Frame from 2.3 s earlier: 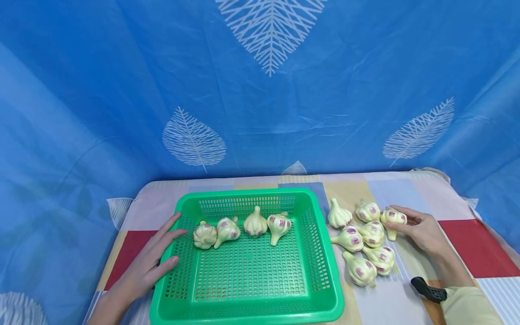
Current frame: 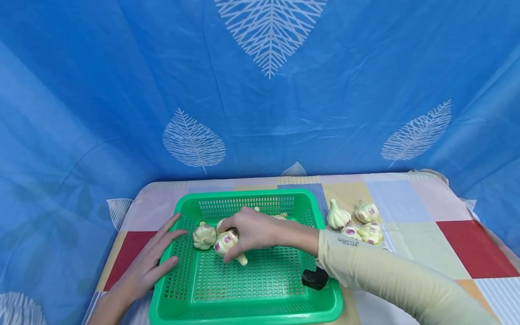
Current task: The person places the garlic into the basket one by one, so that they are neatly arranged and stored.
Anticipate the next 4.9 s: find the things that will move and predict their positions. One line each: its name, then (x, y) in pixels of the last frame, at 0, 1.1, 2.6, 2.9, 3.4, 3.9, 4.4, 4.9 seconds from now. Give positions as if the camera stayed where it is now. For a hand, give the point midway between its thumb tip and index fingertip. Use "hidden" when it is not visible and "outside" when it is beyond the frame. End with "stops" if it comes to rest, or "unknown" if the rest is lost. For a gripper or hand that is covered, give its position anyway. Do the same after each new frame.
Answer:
white garlic bulb with purple marks: (227, 244) hidden (202, 265) stops
white garlic bulb with purple marks: (380, 260) (380, 260) (380, 260) (380, 260) (380, 260) (380, 260) (373, 258) (369, 258)
right hand: (223, 254) (191, 263) (248, 223) (301, 208) (381, 229) (397, 259) (383, 256) (370, 258)

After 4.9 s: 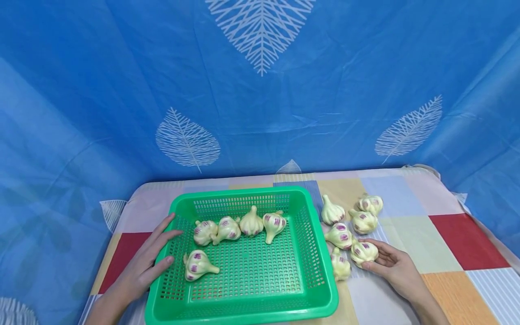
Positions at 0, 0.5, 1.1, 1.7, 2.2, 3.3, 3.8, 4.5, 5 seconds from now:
white garlic bulb with purple marks: (364, 253) (364, 253) (380, 237) (356, 217) (317, 221) (233, 258) (226, 261) (226, 254) (226, 254)
right hand: (365, 253) (367, 253) (383, 236) (358, 218) (317, 224) (234, 264) (229, 259) (227, 256) (252, 242)

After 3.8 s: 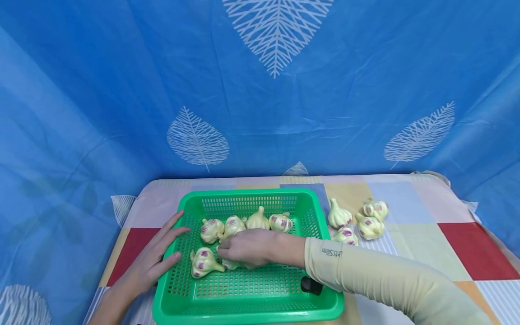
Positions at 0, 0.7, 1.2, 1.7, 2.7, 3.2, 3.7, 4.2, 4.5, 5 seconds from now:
white garlic bulb with purple marks: (345, 269) (345, 269) (345, 269) (345, 269) (345, 269) (344, 267) (344, 265) (347, 266) (358, 261) (342, 229)
right hand: (234, 258) (233, 255) (259, 241) (317, 229) (353, 272) (341, 263) (341, 264) (346, 265) (360, 259) (344, 230)

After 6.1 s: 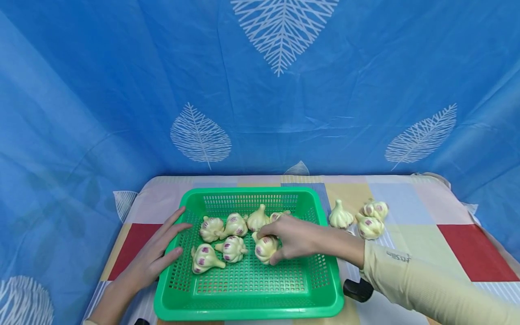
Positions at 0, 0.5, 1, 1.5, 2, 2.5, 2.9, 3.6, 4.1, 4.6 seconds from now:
white garlic bulb with purple marks: (266, 248) (257, 253) (251, 250) (251, 246) stops
right hand: (265, 254) (261, 260) (256, 256) (253, 246) (270, 233) (325, 224) (354, 239) (391, 249) (381, 230) (365, 226)

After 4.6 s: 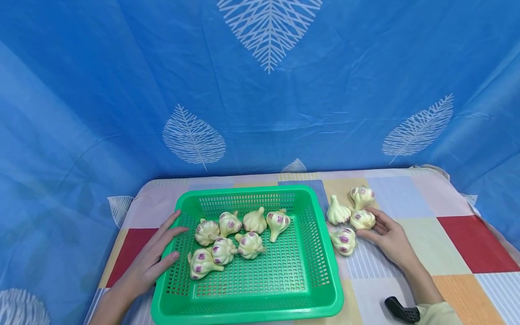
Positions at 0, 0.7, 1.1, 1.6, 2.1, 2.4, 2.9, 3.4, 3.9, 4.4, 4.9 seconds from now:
white garlic bulb with purple marks: (362, 219) (363, 224) (374, 216) (363, 213) (327, 224) (305, 237) (285, 253) (276, 246) (277, 244) stops
right hand: (364, 221) (366, 228) (376, 222) (366, 219) (328, 232) (304, 245) (287, 259) (277, 251) (276, 247) (283, 225) (322, 214)

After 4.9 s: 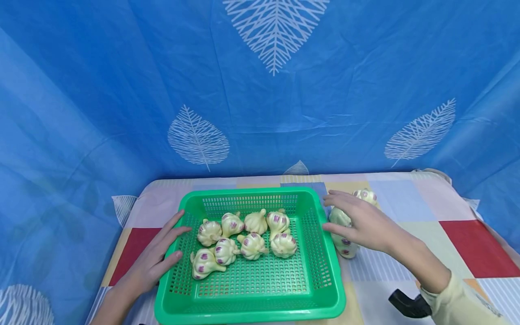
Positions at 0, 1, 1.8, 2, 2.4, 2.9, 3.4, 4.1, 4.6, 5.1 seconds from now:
white garlic bulb with purple marks: (366, 197) (366, 197) (366, 197) (365, 198) (361, 198) (362, 195) (358, 185) (319, 197) (276, 224) (243, 263)
right hand: (325, 215) (387, 230) (376, 197) (370, 193) (364, 196) (365, 193) (362, 182) (320, 195) (274, 225) (240, 269)

